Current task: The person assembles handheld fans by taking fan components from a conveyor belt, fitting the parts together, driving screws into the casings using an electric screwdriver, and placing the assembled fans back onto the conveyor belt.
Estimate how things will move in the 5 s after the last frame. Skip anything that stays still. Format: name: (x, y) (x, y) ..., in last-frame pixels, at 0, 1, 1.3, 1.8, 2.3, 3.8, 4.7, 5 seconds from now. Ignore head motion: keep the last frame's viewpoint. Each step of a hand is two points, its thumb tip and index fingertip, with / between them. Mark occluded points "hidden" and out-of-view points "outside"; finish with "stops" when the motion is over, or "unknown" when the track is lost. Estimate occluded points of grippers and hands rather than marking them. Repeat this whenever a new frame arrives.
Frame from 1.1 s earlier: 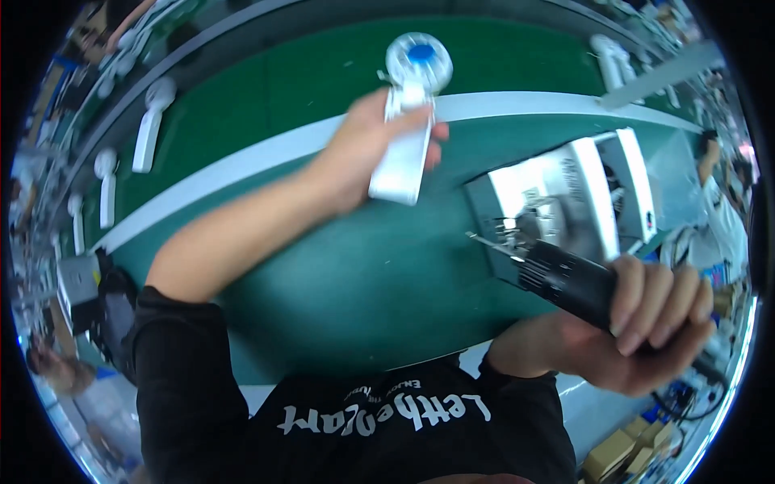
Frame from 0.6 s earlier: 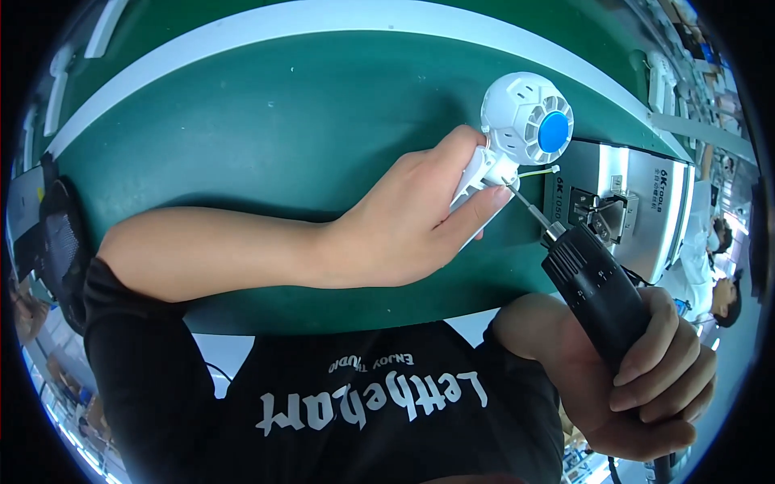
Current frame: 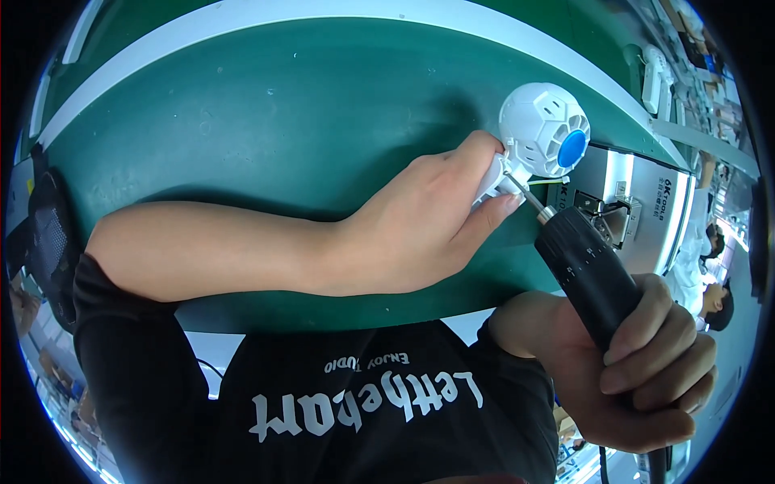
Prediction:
white handheld fan with blue center: (511, 169) (492, 159) (498, 158) (504, 155) (509, 157) (497, 167) (496, 149) (501, 162)
black electric screwdriver: (599, 290) (667, 305) (655, 301) (614, 288) (608, 291) (671, 306) (624, 287) (614, 292)
left hand: (504, 209)/(495, 177) (508, 189)/(496, 171) (512, 195)/(501, 171) (499, 204)/(500, 159) (502, 209)/(505, 158) (500, 204)/(495, 175) (502, 184)/(497, 163) (495, 203)/(487, 170)
right hand: (675, 443)/(656, 415) (727, 371)/(703, 366) (720, 378)/(702, 374) (694, 413)/(671, 399) (673, 443)/(653, 412) (731, 351)/(713, 352) (702, 405)/(674, 395) (697, 399)/(662, 385)

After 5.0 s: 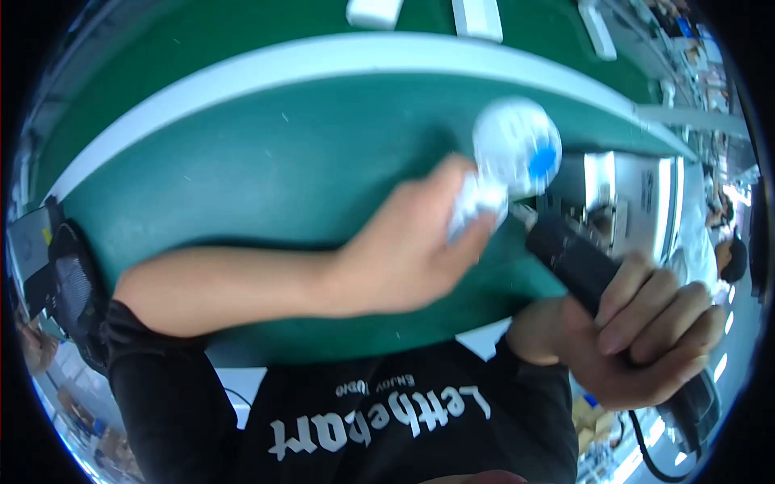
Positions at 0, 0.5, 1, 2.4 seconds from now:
white handheld fan with blue center: (494, 188) outside hidden hidden
black electric screwdriver: (599, 288) (644, 339) (670, 311) (595, 308)
white handheld fan with blue center: (476, 15) (476, 15) outside (494, 193)
left hand: (492, 225)/(483, 197) outside outside (503, 225)/(490, 209)
right hand: (694, 371)/(660, 365) (662, 466)/(669, 440) (707, 394)/(702, 380) (671, 432)/(659, 407)

